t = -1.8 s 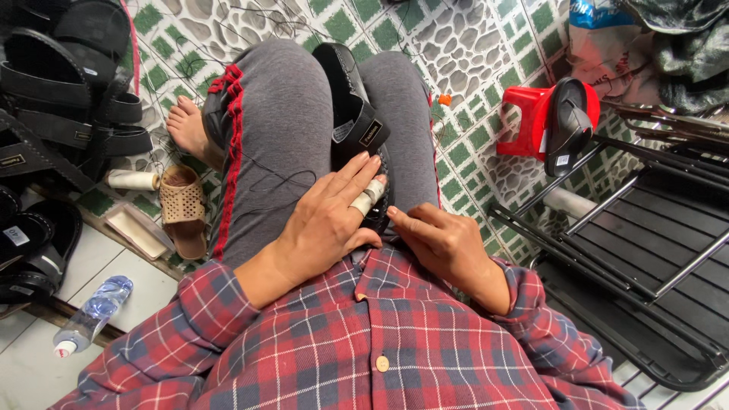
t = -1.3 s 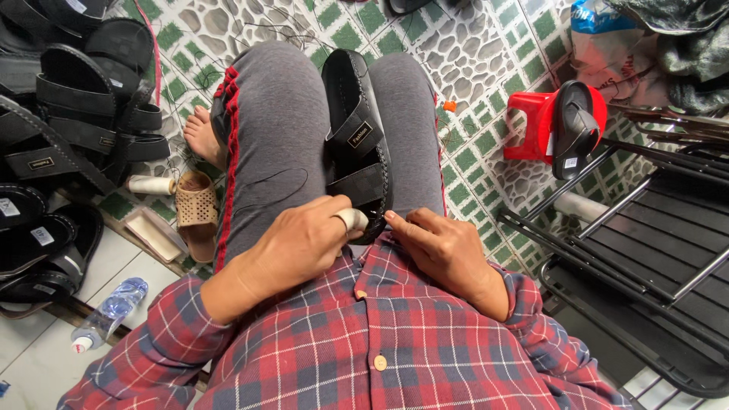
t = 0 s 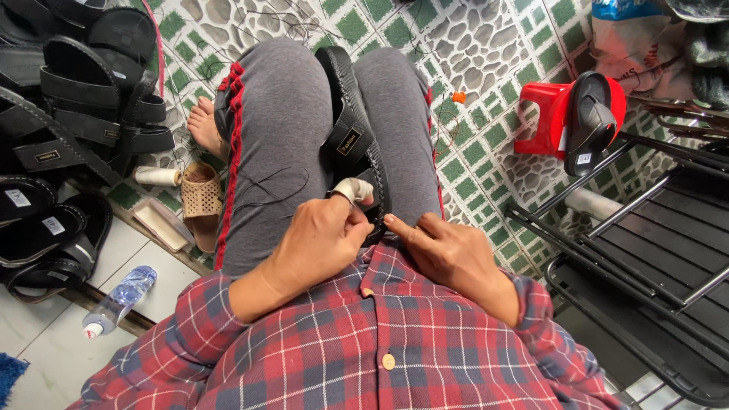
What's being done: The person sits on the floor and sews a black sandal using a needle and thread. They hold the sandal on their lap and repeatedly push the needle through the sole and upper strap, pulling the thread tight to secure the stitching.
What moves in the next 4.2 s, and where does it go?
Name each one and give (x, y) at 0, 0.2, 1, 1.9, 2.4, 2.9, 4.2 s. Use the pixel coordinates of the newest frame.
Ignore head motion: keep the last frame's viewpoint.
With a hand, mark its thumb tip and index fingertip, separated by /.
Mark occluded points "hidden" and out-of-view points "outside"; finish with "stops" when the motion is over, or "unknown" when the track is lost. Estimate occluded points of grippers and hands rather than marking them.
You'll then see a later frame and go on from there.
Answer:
wooden-handled stitching awl: hidden (420, 238) (413, 240) (415, 247) (397, 241) (613, 183) (436, 214)
black sewing thread: (285, 188) (287, 185) (281, 185) (282, 183) (281, 183) (365, 215) (382, 215)
left hand: (370, 223)/(363, 214) (371, 215)/(373, 193) (363, 243)/(362, 231) (366, 237)/(366, 240) (368, 235)/(365, 239) (348, 226)/(348, 219) (348, 218)/(348, 215)
right hand: (413, 235)/(387, 219) (464, 255)/(438, 237) (398, 248)/(395, 232) (387, 252)/(390, 236) (390, 246)/(385, 230) (638, 152)/(630, 145) (409, 220)/(412, 219)

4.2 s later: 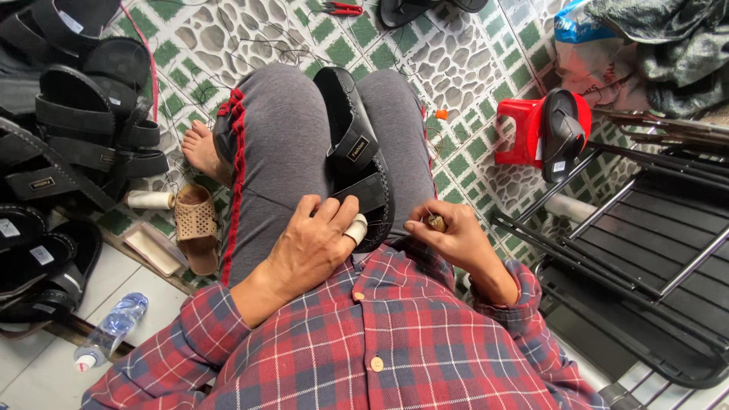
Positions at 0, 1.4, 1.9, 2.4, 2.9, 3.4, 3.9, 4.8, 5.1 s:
black two-strap sandal: (358, 157) (354, 155) (354, 155) (357, 147) (357, 141) (357, 152) (353, 158) (356, 168) (358, 168)
black sewing thread: (382, 225) (403, 229) (339, 214) (294, 190) (294, 190) (295, 204) (294, 204) (280, 212) (286, 214)
left hand: (355, 229)/(354, 225) (386, 247)/(401, 227) (289, 186)/(275, 152) (377, 243)/(375, 182) (379, 242)/(379, 177) (365, 235)/(360, 240) (367, 256)/(362, 251) (358, 239)/(356, 242) (364, 230)/(357, 238)
right hand: (409, 228)/(412, 227) (413, 226)/(410, 222) (409, 240)/(392, 214) (415, 232)/(389, 214) (407, 226)/(389, 214) (416, 229)/(391, 216) (409, 230)/(386, 218) (407, 240)/(385, 230) (406, 238)/(390, 230)

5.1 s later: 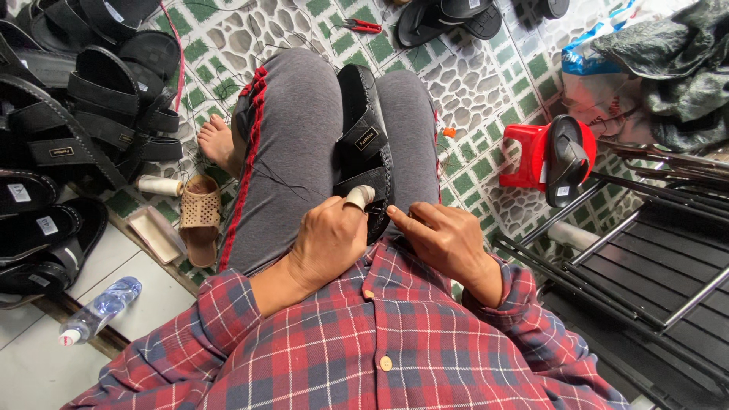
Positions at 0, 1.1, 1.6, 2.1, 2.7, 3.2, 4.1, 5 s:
black two-strap sandal: (366, 150) (368, 148) (368, 148) (362, 144) (355, 161) (355, 151) (350, 148) (357, 145)
wooden-handled stitching awl: hidden (463, 239) (447, 241) (626, 241) (393, 210) (392, 204) (383, 213) hidden
black sewing thread: (292, 191) (373, 211) (373, 210) (433, 218) (290, 194) (278, 187) (274, 184) (292, 183)
left hand: (365, 211)/(358, 217) (358, 202)/(355, 191) (352, 206)/(338, 204) (390, 227)/(395, 210) (206, 186)/(189, 199) (369, 233)/(346, 209) (343, 225)/(339, 201) (353, 226)/(341, 205)
right hand: (406, 223)/(391, 213) (444, 241)/(431, 231) (414, 236)/(408, 232) (656, 241)/(648, 220) (387, 221)/(383, 203) (388, 209)/(381, 188) (371, 217)/(359, 188) (380, 211)/(356, 192)

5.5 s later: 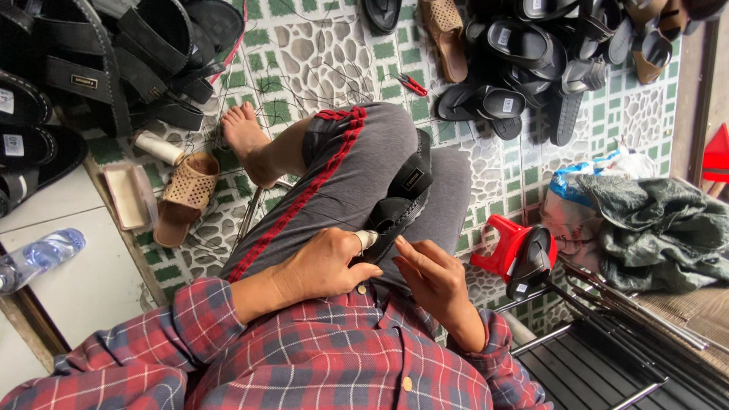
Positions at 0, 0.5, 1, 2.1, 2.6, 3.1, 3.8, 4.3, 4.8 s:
black two-strap sandal: (401, 196) (402, 201) (406, 222) (399, 224) (405, 219) (424, 208) (402, 208) (411, 212) (403, 206)
wooden-handled stitching awl: hidden hidden hidden hidden hidden (440, 297) (448, 312) (450, 318) (444, 310)
black sewing thread: (325, 210) (324, 215) (385, 261) (384, 268) (391, 270) (429, 286) (417, 289) (424, 294) (425, 285)
left hand: (383, 273)/(356, 259) (387, 279)/(362, 265) (372, 267)/(369, 261) (379, 272)/(375, 266) (382, 278)/(385, 259) (424, 289)/(424, 264) (394, 288)/(407, 242) (411, 297)/(428, 274) (415, 284)/(412, 279)
right hand: (400, 258)/(395, 242) (398, 262)/(398, 249) (403, 286)/(407, 273) (403, 288)/(399, 277) (413, 298)/(404, 278) (451, 308)/(432, 283) (433, 310)/(431, 293) (431, 314)/(431, 301) (426, 305)/(430, 293)

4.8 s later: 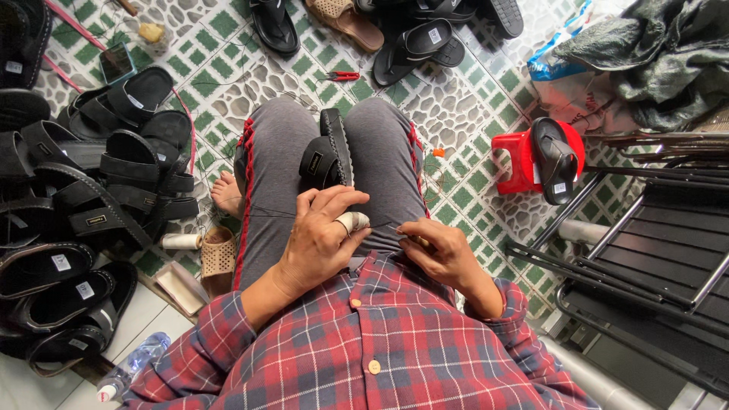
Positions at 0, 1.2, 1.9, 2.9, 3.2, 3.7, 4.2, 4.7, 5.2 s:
black two-strap sandal: (329, 173) (330, 175) (329, 174) (323, 187) (326, 197) (330, 184) (334, 197) (339, 67) (243, 58)
wooden-handled stitching awl: (419, 240) (390, 232) hidden hidden hidden (398, 229) (487, 212) (502, 144) outside
black sewing thread: (384, 227) (376, 221) hidden (462, 266) hidden hidden hidden hidden hidden
left hand: (369, 229)/(364, 227) (367, 222)/(365, 220) (350, 231)/(359, 210) (358, 237)/(349, 191) (368, 251)/(340, 184) (365, 245)/(346, 186) (336, 185)/(307, 142) (337, 144)/(346, 147) (260, 115)/(261, 126)
right hand: (401, 244)/(398, 231) (385, 236)/(370, 207) (384, 238)/(381, 245) outside/(705, 270) (397, 238)/(395, 216) (376, 227)/(371, 222) (462, 219)/(463, 190) (503, 158)/(493, 139) (383, 7)/outside

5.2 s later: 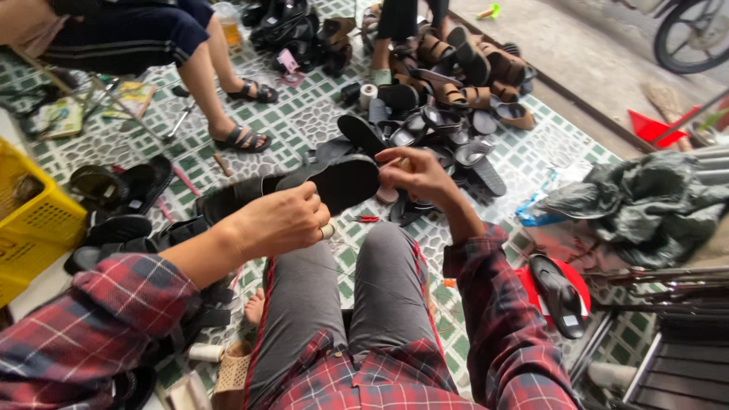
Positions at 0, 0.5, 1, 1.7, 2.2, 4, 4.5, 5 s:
black two-strap sandal: (302, 191) (350, 65) (256, 105) (191, 112) (298, 138) (372, 308) (357, 284) (350, 290)
wooden-handled stitching awl: (399, 164) (401, 173) (402, 181) (401, 186) (400, 189) (374, 260) (350, 230) (356, 239)
black sewing thread: hidden hidden hidden hidden hidden hidden (349, 316) (336, 286)
left hand: (306, 220)/(305, 228) (309, 146)/(305, 143) (297, 146)/(278, 131) (261, 152)/(217, 133) (329, 185)/(301, 145) unknown
right hand: (382, 169)/(378, 155) (396, 128)/(400, 122) (389, 184)/(392, 185) (335, 226)/(330, 222) (365, 185)/(372, 159) (377, 285)/(368, 278) (334, 253)/(343, 249) (344, 259)/(345, 253)

